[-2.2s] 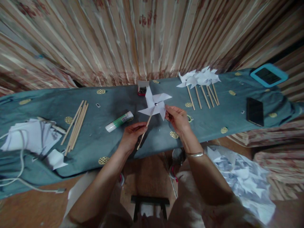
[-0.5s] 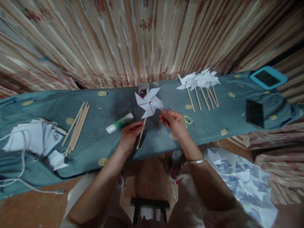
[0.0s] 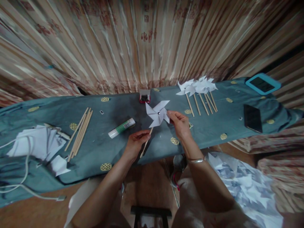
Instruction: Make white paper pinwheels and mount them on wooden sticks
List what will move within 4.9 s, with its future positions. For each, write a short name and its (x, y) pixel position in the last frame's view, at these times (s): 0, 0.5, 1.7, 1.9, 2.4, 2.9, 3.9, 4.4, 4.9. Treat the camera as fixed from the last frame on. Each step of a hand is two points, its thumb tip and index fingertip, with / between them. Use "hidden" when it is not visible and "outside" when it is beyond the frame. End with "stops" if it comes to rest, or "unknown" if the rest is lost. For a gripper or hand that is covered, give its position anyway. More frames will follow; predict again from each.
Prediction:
white paper pinwheel on a wooden stick: (158, 116) (156, 115) (154, 113) (154, 113) (154, 113) (155, 112) (145, 100) (172, 82) (182, 89)
left hand: (153, 136)/(151, 132) (152, 134)/(149, 131) (151, 134)/(149, 130) (151, 134)/(149, 130) (152, 133)/(150, 129) (153, 133)/(151, 130) (147, 123)/(145, 120) (150, 126)/(147, 120) (149, 131)/(148, 125)
right hand: (167, 112)/(167, 114) (165, 113)/(165, 117) (159, 118)/(161, 119) (159, 118)/(160, 120) (157, 120)/(159, 121) (154, 120)/(156, 120) (142, 134)/(145, 135) (175, 111)/(176, 114) (187, 109)/(189, 110)

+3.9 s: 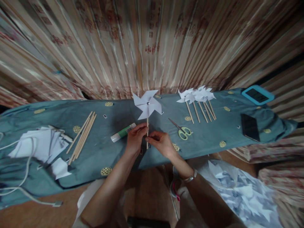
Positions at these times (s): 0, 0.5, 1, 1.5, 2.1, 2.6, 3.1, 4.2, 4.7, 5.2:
white paper pinwheel on a wooden stick: (148, 106) (174, 91) (183, 97) (182, 98) stops
square sheet of white paper: hidden hidden hidden hidden hidden hidden hidden (28, 145) (26, 146) (44, 139)
left hand: (150, 128)/(148, 125) (152, 131)/(149, 125) (151, 135)/(150, 130) (152, 136)/(151, 130) (153, 139)/(152, 134) outside (54, 193)/(60, 202) (37, 148)/(38, 152) (42, 150)/(36, 152) unknown
right hand: (144, 139)/(147, 140) (176, 118)/(177, 121) (187, 116)/(189, 116) unknown

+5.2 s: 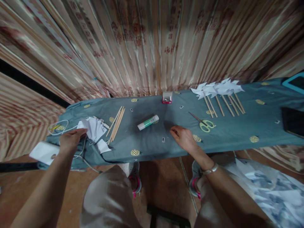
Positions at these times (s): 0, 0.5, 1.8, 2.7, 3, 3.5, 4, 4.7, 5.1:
square sheet of white paper: (97, 121) (115, 112) (168, 136) stops
right hand: (172, 131)/(170, 133) (173, 131)/(171, 131) (173, 136)/(172, 136) (171, 133)/(171, 135) (172, 133)/(172, 135) (172, 133)/(171, 132) (176, 132)/(174, 132) (177, 136)/(175, 135) (176, 145)/(170, 139)

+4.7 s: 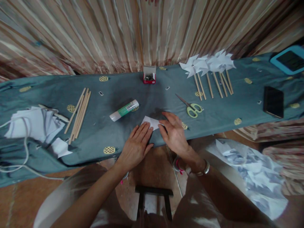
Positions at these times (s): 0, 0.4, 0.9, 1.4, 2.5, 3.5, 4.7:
square sheet of white paper: (151, 124) (151, 124) (150, 126) (149, 126) (150, 124) (155, 130) (155, 129)
left hand: (152, 143)/(153, 129) (151, 144)/(151, 130) (137, 150)/(140, 139) (136, 139)/(136, 128) (143, 125)/(140, 108) (148, 135)/(149, 136) (157, 146)/(160, 133)
right hand: (160, 125)/(157, 124) (158, 137)/(152, 130) (173, 130)/(167, 124) (156, 126)/(155, 120) (156, 137)/(151, 135) (162, 134)/(161, 134) (162, 129)/(163, 124)

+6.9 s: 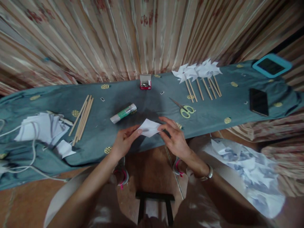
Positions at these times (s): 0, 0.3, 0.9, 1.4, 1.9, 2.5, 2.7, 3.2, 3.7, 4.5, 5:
square sheet of white paper: (149, 128) (149, 127) (137, 111) (125, 101) (135, 106) (137, 108) (137, 108) (136, 108) (138, 109) (140, 111) (140, 111)
scissors with light green handles: (183, 108) (183, 108) (180, 109) (157, 126) (153, 130) (154, 132) stops
left hand: (143, 130)/(143, 128) (146, 128)/(143, 133) (132, 114)/(131, 117) (122, 105)/(122, 108) (130, 110)/(129, 112) (132, 112)/(131, 114) (131, 112)/(131, 114) (131, 112)/(130, 115) (133, 113)/(132, 115) (135, 114)/(136, 114) (136, 115)/(136, 114)
right hand: (160, 131)/(158, 131) (165, 124)/(160, 122) (181, 113)/(180, 109) (154, 131)/(149, 126) (152, 137)/(145, 135) (152, 139)/(146, 137) (152, 139)/(146, 137) (152, 140)/(146, 138) stops

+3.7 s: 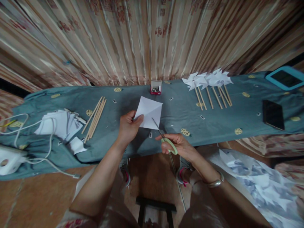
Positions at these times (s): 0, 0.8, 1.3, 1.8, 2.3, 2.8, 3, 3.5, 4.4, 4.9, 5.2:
square sheet of white paper: (149, 113) (151, 115) (151, 115) (148, 114) (160, 133) (157, 116) (155, 114) (139, 107) (145, 111) stops
scissors with light green handles: (163, 137) (163, 137) (164, 137) (168, 138) (181, 122) (177, 117) (175, 116) (160, 138) stops
left hand: (144, 116)/(143, 118) (146, 118)/(146, 117) (147, 118)/(147, 117) (144, 117)/(144, 117) (156, 132)/(152, 135) (164, 125)/(160, 119) (161, 121)/(157, 119) (145, 112)/(142, 113) (150, 116)/(147, 117) stops
right hand: (160, 145)/(154, 142) (161, 145)/(155, 142) (160, 146)/(156, 143) (166, 147)/(161, 145) (171, 131)/(173, 120) (164, 120)/(170, 115) (161, 119)/(166, 115) (157, 146)/(153, 141) (156, 147)/(154, 144) stops

